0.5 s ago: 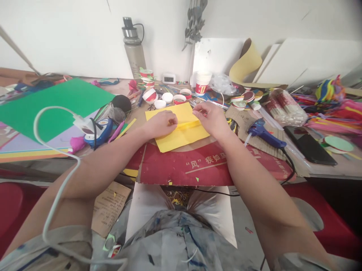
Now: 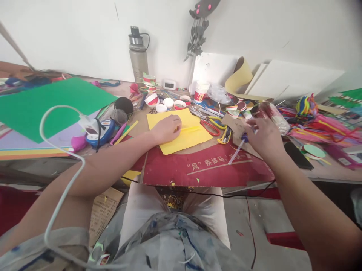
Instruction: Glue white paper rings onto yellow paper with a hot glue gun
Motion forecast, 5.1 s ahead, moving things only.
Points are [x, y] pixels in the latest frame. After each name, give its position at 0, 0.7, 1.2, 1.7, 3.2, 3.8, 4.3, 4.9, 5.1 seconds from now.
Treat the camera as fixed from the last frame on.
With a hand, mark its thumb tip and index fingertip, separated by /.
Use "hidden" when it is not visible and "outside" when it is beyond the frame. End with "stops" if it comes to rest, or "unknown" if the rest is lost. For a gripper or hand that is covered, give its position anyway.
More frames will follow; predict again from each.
blue hot glue gun: [249, 135] [263, 129] [265, 128] [229, 108] [214, 118] [211, 117] stops
left hand: [179, 130]/[179, 132] [181, 128]/[179, 130] [181, 128]/[180, 130] [179, 126]/[179, 129] [183, 126]/[182, 127] [180, 124]/[180, 124] stops
right hand: [244, 128]/[244, 125] [263, 138]/[268, 130] [266, 134]/[266, 126] [218, 116]/[214, 112] [210, 124]/[209, 120] [209, 123]/[208, 120] stops

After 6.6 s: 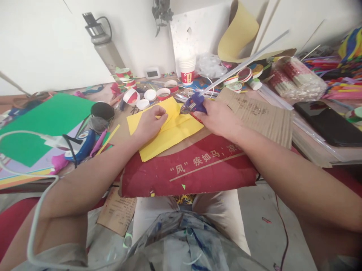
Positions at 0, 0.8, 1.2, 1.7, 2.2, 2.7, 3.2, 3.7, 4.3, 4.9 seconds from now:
blue hot glue gun: [195, 104] [197, 101] [201, 102] [203, 102] [202, 105] [193, 109] [194, 109] [192, 106] [189, 108] [185, 117]
right hand: [195, 113]/[195, 110] [195, 109]/[194, 107] [200, 112]/[201, 111] [203, 112]/[206, 114] [202, 114]/[206, 117] [195, 118]/[199, 121] [197, 118]/[198, 120] [191, 116]/[192, 114] [189, 117]/[190, 114] [187, 127]/[186, 128]

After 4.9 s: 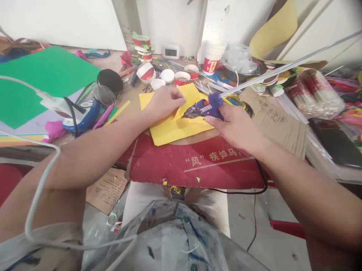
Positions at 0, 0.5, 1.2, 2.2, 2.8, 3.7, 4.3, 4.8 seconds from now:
blue hot glue gun: [208, 107] [206, 107] [200, 110] [214, 103] [227, 104] [224, 95] [220, 101] [249, 112]
yellow paper sheet: [183, 99] [184, 98] [183, 98] [184, 99] [184, 99] [184, 98] [184, 98] [176, 100]
left hand: [183, 102]/[182, 105] [183, 102]/[182, 105] [183, 101]/[182, 104] [183, 101]/[181, 104] [183, 101]/[182, 104] [183, 101]/[181, 105] [184, 101]/[182, 106] [191, 113]/[196, 112]
right hand: [207, 118]/[205, 118] [204, 118]/[202, 117] [199, 120]/[195, 116] [210, 113]/[209, 107] [223, 114]/[222, 111] [221, 105]/[221, 104] [217, 109]/[217, 110] unknown

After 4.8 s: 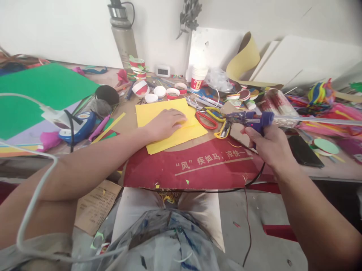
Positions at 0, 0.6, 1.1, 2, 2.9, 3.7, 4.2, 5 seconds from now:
blue hot glue gun: [229, 123] [254, 132] [256, 135] stops
left hand: [181, 124]/[186, 123] [183, 126]/[189, 122] [174, 118]/[176, 109] [173, 124]/[169, 109] [174, 123]/[168, 111] [171, 123]/[165, 109] [169, 123]/[164, 110] [163, 121]/[165, 112]

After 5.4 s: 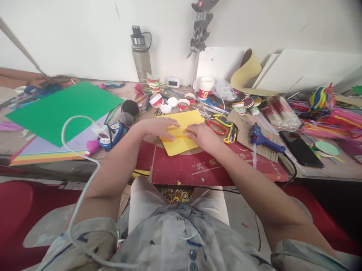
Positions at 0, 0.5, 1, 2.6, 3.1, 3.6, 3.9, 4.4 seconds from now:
yellow paper sheet: [182, 121] [182, 121] [181, 120] [183, 119] [183, 116] [186, 116] stops
left hand: [174, 140]/[180, 127] [175, 139]/[178, 127] [176, 138]/[178, 128] [172, 135]/[174, 134] [164, 130]/[164, 132] [174, 132]/[173, 131] [176, 133]/[176, 131] [176, 128]/[175, 131]
right hand: [186, 134]/[184, 133] [181, 136]/[180, 131] [180, 134]/[179, 129] [178, 135]/[178, 134] [180, 128]/[178, 129] [196, 122]/[192, 125] [196, 125]/[191, 127] [192, 127]/[188, 122]

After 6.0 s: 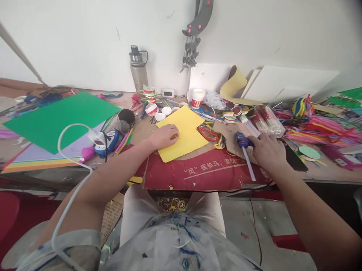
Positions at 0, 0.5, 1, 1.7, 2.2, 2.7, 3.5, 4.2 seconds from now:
blue hot glue gun: [244, 141] [267, 130] [239, 128] [201, 127] [204, 127] [202, 128] [188, 135] [186, 135]
right hand: [255, 143]/[251, 140] [259, 137]/[259, 131] unknown

